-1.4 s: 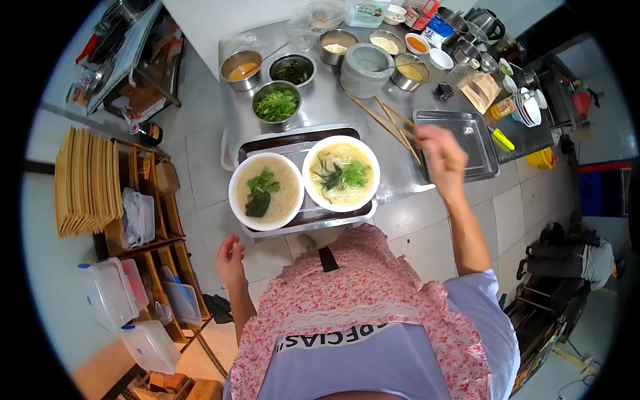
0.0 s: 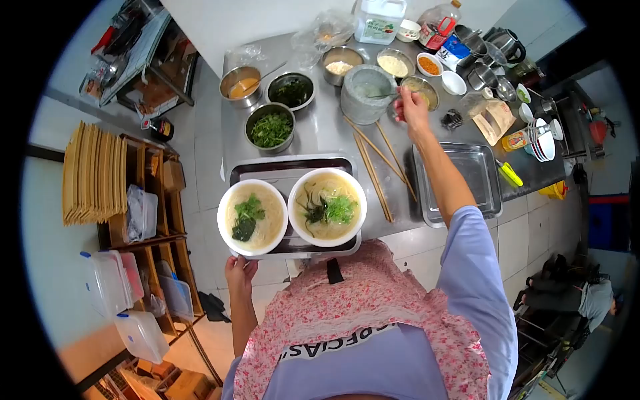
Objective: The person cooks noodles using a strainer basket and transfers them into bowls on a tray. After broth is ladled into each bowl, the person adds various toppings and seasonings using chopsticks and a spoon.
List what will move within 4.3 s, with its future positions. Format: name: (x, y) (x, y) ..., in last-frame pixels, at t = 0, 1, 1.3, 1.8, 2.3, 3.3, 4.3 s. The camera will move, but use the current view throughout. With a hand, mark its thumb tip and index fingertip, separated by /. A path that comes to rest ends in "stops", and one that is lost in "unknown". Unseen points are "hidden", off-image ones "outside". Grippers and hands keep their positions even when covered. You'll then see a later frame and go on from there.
long-handled metal spoon: (394, 94) (389, 91) (405, 88) (372, 180) (397, 97) (404, 81) (285, 196)
right hand: (400, 90)/(397, 91) (414, 75)/(400, 86) (431, 74)/(413, 82) (417, 154)/(403, 172) (416, 96)/(407, 105) (433, 68)/(418, 78) (309, 213)/(309, 214)

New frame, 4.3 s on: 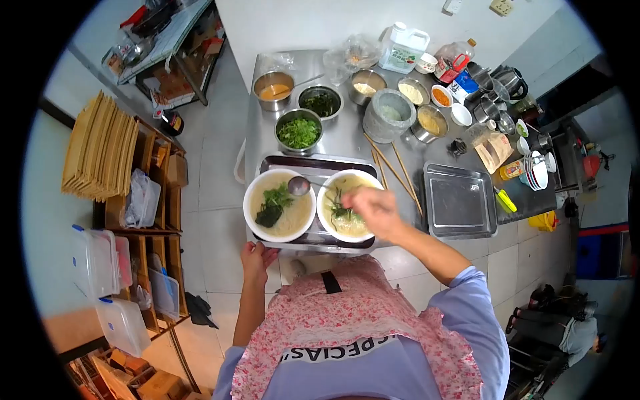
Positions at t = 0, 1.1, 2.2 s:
long-handled metal spoon: (325, 187) (418, 112) (418, 112)
metal sauce spoon: (301, 83) (301, 83) (271, 90)
left hand: (260, 241)/(260, 243) (229, 234)/(225, 233) (244, 96)/(248, 105)
right hand: (353, 200)/(349, 203) (330, 91)/(337, 85) (283, 86)/(284, 93)

